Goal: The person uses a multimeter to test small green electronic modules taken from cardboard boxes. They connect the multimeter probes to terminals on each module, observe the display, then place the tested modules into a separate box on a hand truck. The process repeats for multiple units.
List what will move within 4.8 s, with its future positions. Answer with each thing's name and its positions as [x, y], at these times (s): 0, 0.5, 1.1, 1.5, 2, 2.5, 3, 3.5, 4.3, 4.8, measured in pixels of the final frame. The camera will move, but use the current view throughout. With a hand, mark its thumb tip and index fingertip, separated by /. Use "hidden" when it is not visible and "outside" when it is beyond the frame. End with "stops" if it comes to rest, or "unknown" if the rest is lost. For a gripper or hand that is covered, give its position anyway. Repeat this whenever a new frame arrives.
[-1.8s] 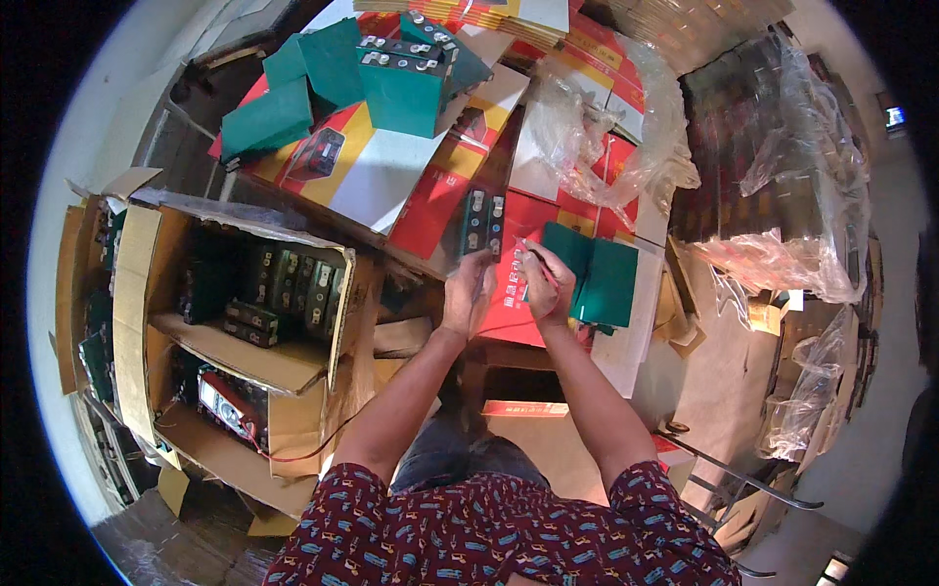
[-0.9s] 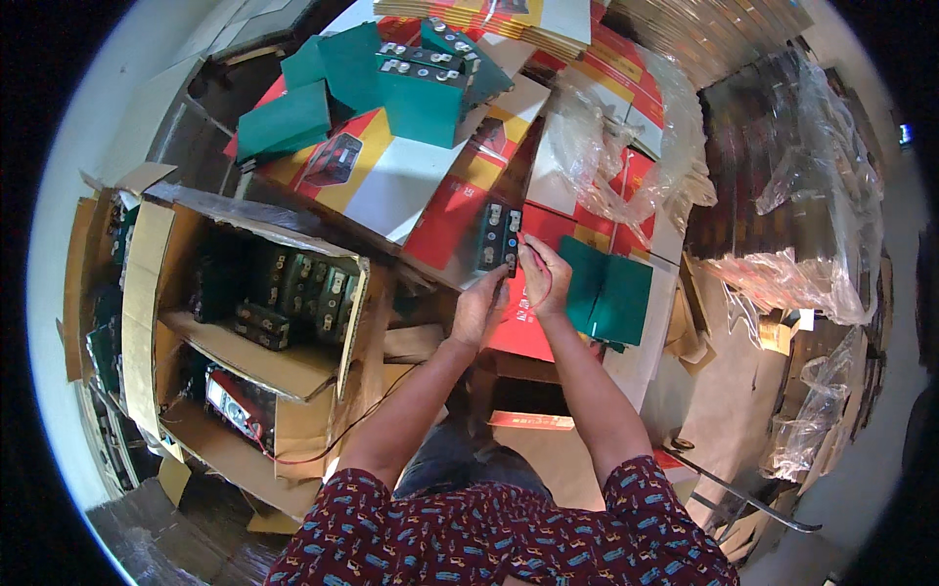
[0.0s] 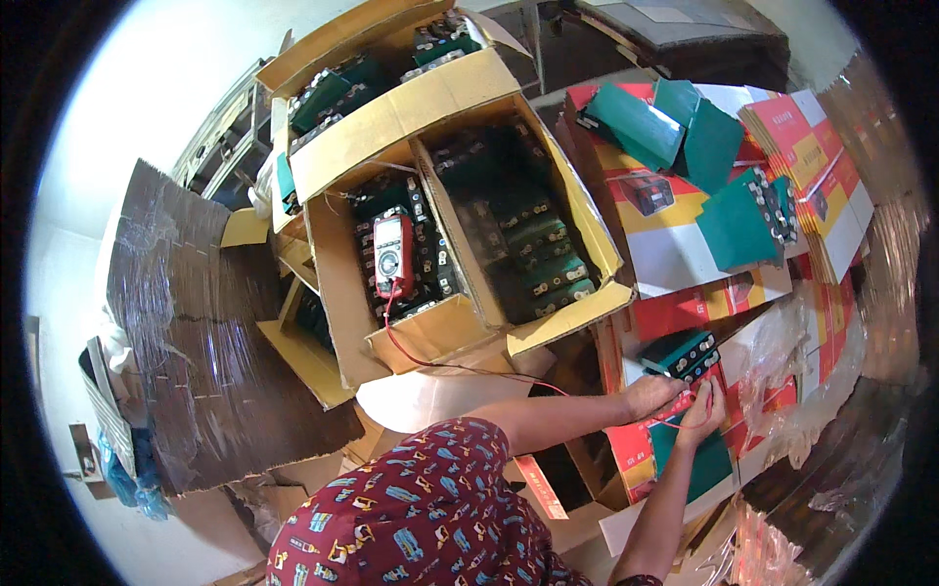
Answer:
pair of green battery cells: [682, 356] [682, 356] [682, 347] [664, 333] [607, 365] [544, 473] [545, 512] [529, 504] [504, 459] outside
red multimeter probe with lead: [709, 396] [709, 408] [564, 491] [503, 517] [505, 526] [502, 526] [498, 523] [555, 536] hidden hidden
black multimeter probe with lead: [675, 388] [670, 392] [573, 491] [511, 510] [497, 518] [496, 517] [495, 515] [548, 535] hidden hidden
left hand: [674, 398]/[683, 385] [669, 403]/[680, 390] [693, 372]/[693, 307] [673, 328]/[667, 301] [606, 354]/[615, 325] [544, 469]/[559, 448] [539, 514]/[564, 495] [516, 508]/[538, 480] [493, 457]/[528, 435] [522, 583]/[547, 581]
right hand: [708, 382]/[713, 375] [708, 396]/[710, 389] [597, 489]/[585, 481] [507, 507]/[510, 507] [491, 522]/[496, 517] [491, 519]/[493, 516] [490, 515]/[491, 513] [550, 531]/[558, 528] [502, 554]/[501, 550] [423, 578]/[423, 575]

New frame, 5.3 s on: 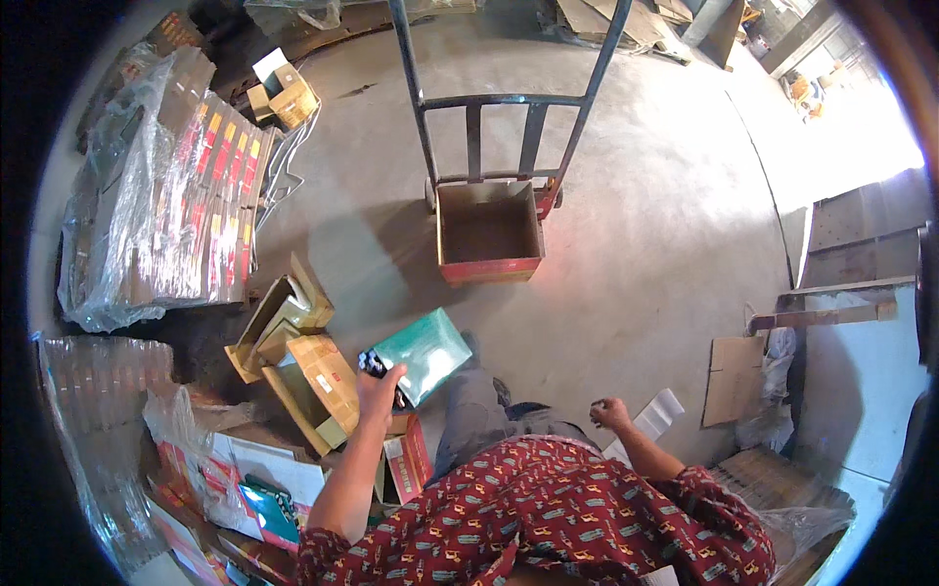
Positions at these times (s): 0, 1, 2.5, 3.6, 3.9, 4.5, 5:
pair of green battery cells: [420, 357] [488, 235] [514, 226] stops
left hand: [403, 367]/[393, 356] [502, 233]/[481, 237] [439, 392]/[434, 390] [337, 505]/[336, 511] [301, 511]/[306, 524] [290, 505]/[297, 517] [265, 519]/[267, 516]
right hand: [590, 408]/[589, 406] [532, 269]/[540, 249] [597, 322]/[593, 316] [367, 390]/[371, 382] [283, 484]/[292, 468] [282, 506]/[286, 497] [272, 494]/[287, 500]

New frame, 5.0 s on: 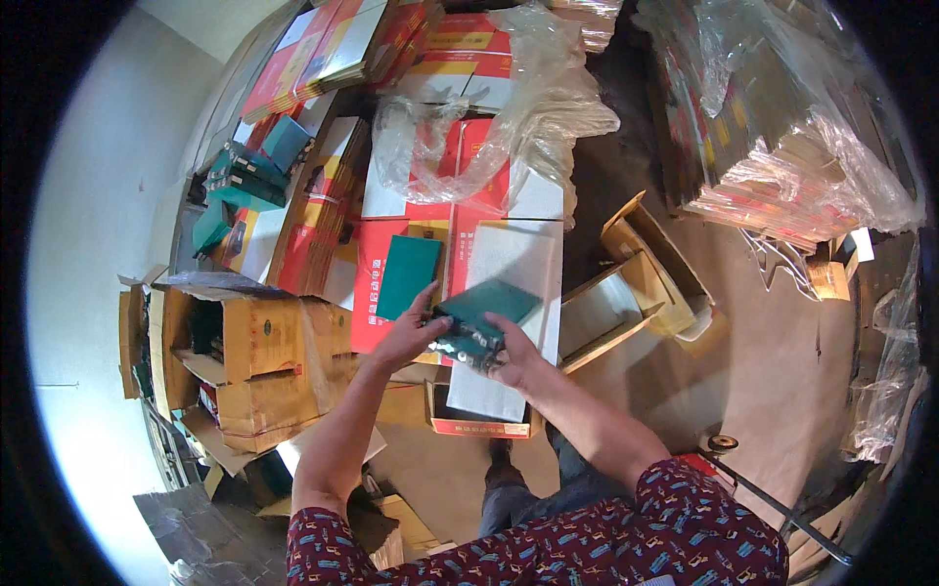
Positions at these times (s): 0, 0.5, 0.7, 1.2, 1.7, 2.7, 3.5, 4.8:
pair of green battery cells: [483, 321] [508, 319] [514, 310] [507, 325] [623, 499] [691, 501] [676, 497] [685, 511]
left hand: [452, 320]/[440, 288] [478, 326]/[508, 290] [477, 315]/[517, 284] [473, 317]/[482, 285] [598, 475]/[620, 447] [677, 502]/[682, 485] [669, 482]/[663, 479] [512, 470]/[501, 459]
right hand: [487, 314]/[472, 326] [528, 299]/[499, 296] [543, 311]/[512, 323] [630, 530]/[625, 530] [525, 569]/[523, 565] outside outside [628, 585]/[624, 580]

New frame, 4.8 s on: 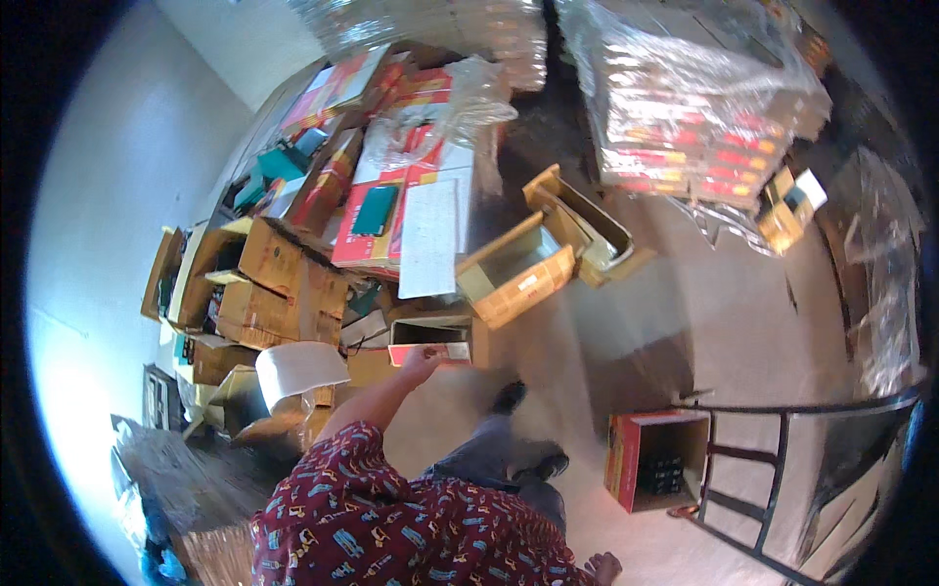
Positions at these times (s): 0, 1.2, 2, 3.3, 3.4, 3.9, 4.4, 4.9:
green battery cell: [374, 209] [385, 226] [653, 456] [660, 447] [662, 447] [663, 450] [663, 450] hidden
left hand: [442, 359]/[434, 354] [359, 232]/[374, 242] [631, 447]/[633, 439] [642, 453]/[648, 441] [643, 454]/[650, 442] [641, 444]/[643, 451] [414, 423]/[415, 422] [365, 519]/[368, 520]
right hand: [608, 551]/[604, 550] [510, 371]/[525, 373] [642, 472]/[633, 470] [430, 554]/[424, 549] [437, 559]/[430, 554] [478, 568]/[472, 565] [642, 546]/[641, 547] [543, 462]/[546, 463]

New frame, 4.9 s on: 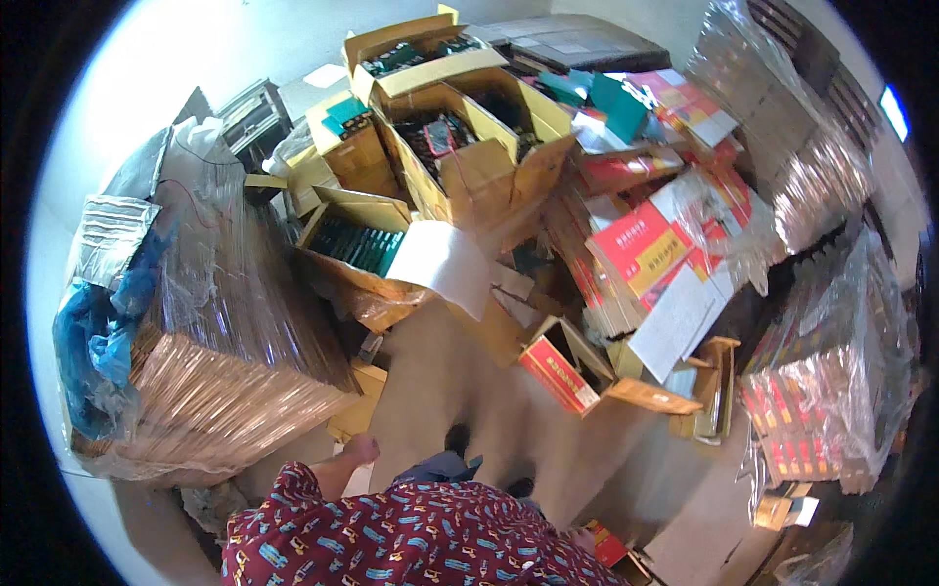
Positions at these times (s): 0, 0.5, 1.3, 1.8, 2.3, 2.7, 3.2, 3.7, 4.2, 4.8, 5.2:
green battery cell: hidden hidden [397, 258] [397, 258] [383, 252] [370, 232] [416, 271] [425, 271] [414, 260] [378, 219] [365, 208]
pair of green battery cells: hidden hidden [382, 256] [382, 256] [382, 256] [382, 256] [391, 269] [391, 276] [381, 269] [347, 236] [349, 244]
left hand: [378, 448]/[376, 448] [391, 380]/[392, 380] [388, 281]/[378, 274] [403, 282]/[395, 280] [381, 267]/[373, 272] [351, 234]/[365, 249] [401, 274]/[384, 263] [400, 276]/[386, 271] [383, 266]/[371, 264] [347, 220]/[351, 232] [349, 217]/[354, 234]
right hand: [572, 528]/[571, 530] [567, 392]/[567, 396] [477, 253]/[482, 244] [475, 304]/[478, 307] [407, 261]/[416, 257] [383, 238]/[384, 248] [430, 278]/[434, 284] [438, 278]/[448, 284] [429, 270]/[435, 276] [395, 225]/[394, 240] [380, 217]/[382, 228]

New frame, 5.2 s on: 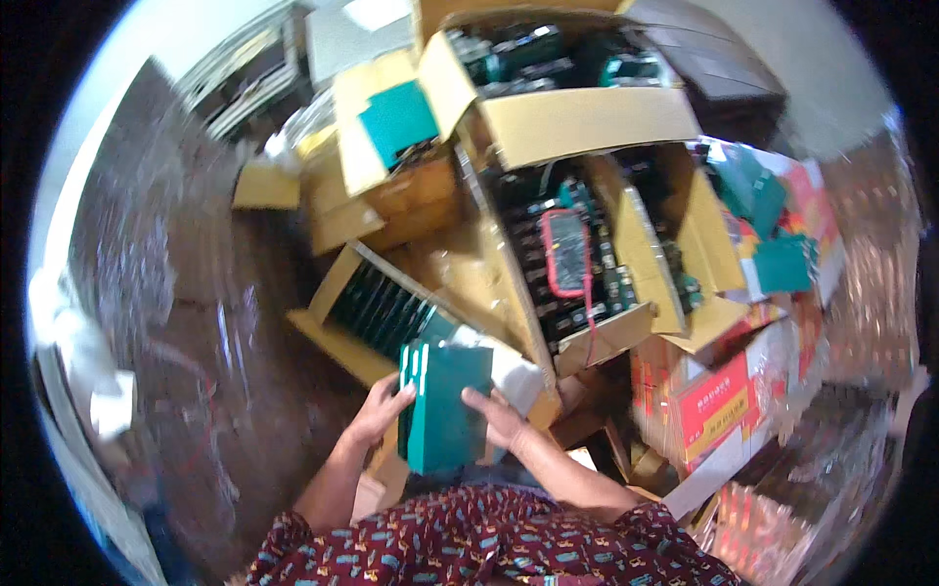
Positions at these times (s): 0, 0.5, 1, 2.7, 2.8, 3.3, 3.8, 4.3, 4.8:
green battery cell: [452, 409] [435, 391] [382, 321] [377, 315] stops
pair of green battery cells: [412, 398] [436, 349] [395, 309] [377, 295] stops
red multimeter probe with lead: hidden hidden hidden [577, 397] [547, 412] [431, 453] [350, 438] [384, 380] [352, 303]
black multimeter probe with lead: hidden hidden hidden [569, 406] [556, 413] [429, 459] [342, 426] [394, 352] [413, 298]
left hand: [418, 385]/[418, 378] [426, 405]/[410, 348] [376, 342]/[375, 288] [480, 418]/[481, 383] [531, 446]/[542, 396] [447, 458]/[441, 458] [345, 422]/[336, 408] [390, 370]/[367, 326] [344, 301]/[355, 296]
right hand: [467, 391]/[460, 373] [443, 399]/[450, 350] [398, 342]/[417, 297] [584, 391]/[573, 395] [585, 388]/[570, 391] [703, 283]/[689, 279] [658, 296]/[668, 275] [396, 361]/[387, 352] [404, 299]/[401, 283]

